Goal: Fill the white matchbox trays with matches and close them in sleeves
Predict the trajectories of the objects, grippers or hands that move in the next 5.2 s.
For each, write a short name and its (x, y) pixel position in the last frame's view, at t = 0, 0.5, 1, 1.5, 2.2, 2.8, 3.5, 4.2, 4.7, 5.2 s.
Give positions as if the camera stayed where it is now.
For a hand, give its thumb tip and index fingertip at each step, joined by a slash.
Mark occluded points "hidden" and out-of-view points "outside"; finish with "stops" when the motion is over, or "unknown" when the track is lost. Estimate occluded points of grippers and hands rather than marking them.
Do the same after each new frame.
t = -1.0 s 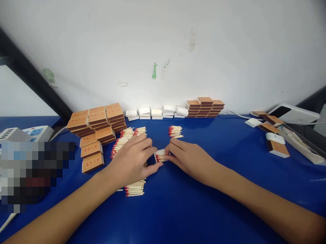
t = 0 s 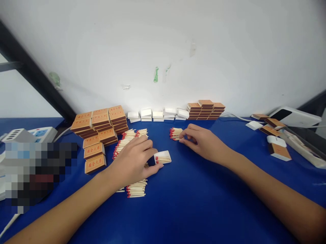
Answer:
red-tipped match: hidden hidden hidden hidden hidden hidden hidden (176, 138) (177, 139) (163, 156)
right hand: (181, 139)/(181, 141) (181, 139)/(181, 141) (180, 139)/(182, 141) (167, 153)/(168, 155) (181, 137)/(182, 140) (180, 138)/(182, 141) (178, 139)/(175, 138) (179, 138)/(175, 138) (179, 138)/(179, 140) (168, 153)/(168, 155)

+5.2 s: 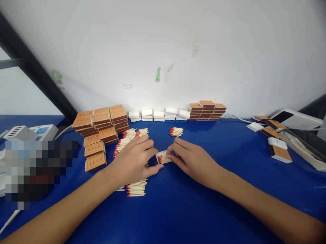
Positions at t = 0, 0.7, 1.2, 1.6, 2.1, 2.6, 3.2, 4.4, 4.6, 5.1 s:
right hand: (169, 154)/(170, 156) (170, 153)/(171, 154) (181, 137)/(181, 139) (179, 139)/(182, 141) (180, 139)/(183, 142) (178, 141)/(179, 141) (178, 140)/(180, 143) (180, 139)/(180, 140) stops

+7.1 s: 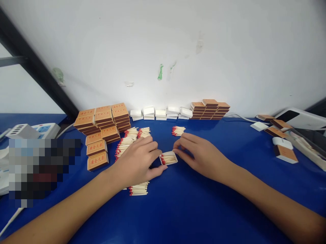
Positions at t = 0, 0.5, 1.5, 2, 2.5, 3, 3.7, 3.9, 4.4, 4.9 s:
red-tipped match: hidden hidden hidden hidden (179, 137) (179, 141) (179, 143) (176, 144) (175, 146) (171, 152)
right hand: (177, 147)/(176, 149) (182, 137)/(180, 138) (174, 148)/(174, 152) (184, 136)/(180, 135) (182, 137)/(184, 139) (179, 140)/(182, 142) (181, 141)/(184, 145) (179, 143)/(181, 146) (178, 145)/(179, 148) (178, 146)/(177, 149)

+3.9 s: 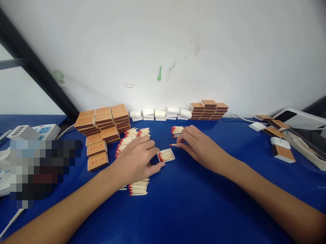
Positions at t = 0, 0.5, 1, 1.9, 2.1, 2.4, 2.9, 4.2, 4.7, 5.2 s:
red-tipped match: (175, 144) (173, 146) (170, 153) hidden hidden hidden hidden hidden hidden hidden
red-tipped match: hidden hidden hidden (179, 140) (179, 140) (171, 149) hidden hidden hidden hidden
red-tipped match: hidden hidden hidden hidden hidden hidden hidden (178, 137) (175, 141) (169, 154)
right hand: (177, 143)/(180, 146) (176, 146)/(177, 149) (176, 147)/(175, 149) (181, 138)/(181, 140) (182, 138)/(183, 141) (175, 145)/(175, 149) (182, 138)/(179, 137) (182, 136)/(180, 137) (179, 139)/(179, 142) (174, 147)/(171, 150)

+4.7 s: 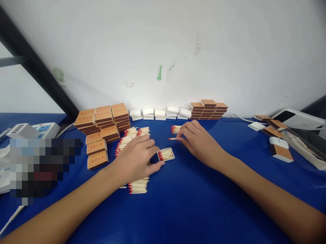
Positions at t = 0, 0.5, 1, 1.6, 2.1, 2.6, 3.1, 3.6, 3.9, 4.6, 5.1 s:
red-tipped match: (174, 139) (168, 152) hidden hidden hidden hidden hidden hidden hidden hidden hidden
red-tipped match: hidden hidden hidden (178, 138) (168, 150) hidden hidden hidden hidden hidden hidden
red-tipped match: hidden hidden hidden hidden hidden (177, 132) (173, 143) (168, 150) hidden hidden hidden
right hand: (178, 137)/(179, 140) (173, 144)/(171, 147) (179, 135)/(176, 134) (181, 135)/(181, 139) (172, 147)/(172, 148) (181, 134)/(179, 134) (175, 141)/(175, 143) (174, 147)/(173, 150) (172, 149)/(170, 151) (173, 155)/(166, 159) (169, 158)/(170, 161)

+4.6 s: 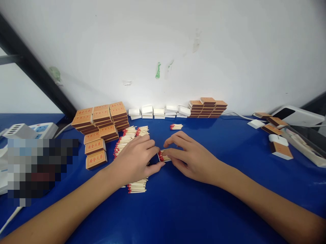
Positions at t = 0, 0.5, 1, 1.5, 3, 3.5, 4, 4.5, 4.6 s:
right hand: (171, 155)/(164, 160) (167, 158)/(168, 162) (166, 157)/(169, 159) (166, 156)/(169, 157) (166, 154)/(167, 157) (167, 155)/(166, 157) (166, 155)/(167, 156) (185, 125)/(186, 127) (188, 117)/(188, 118)

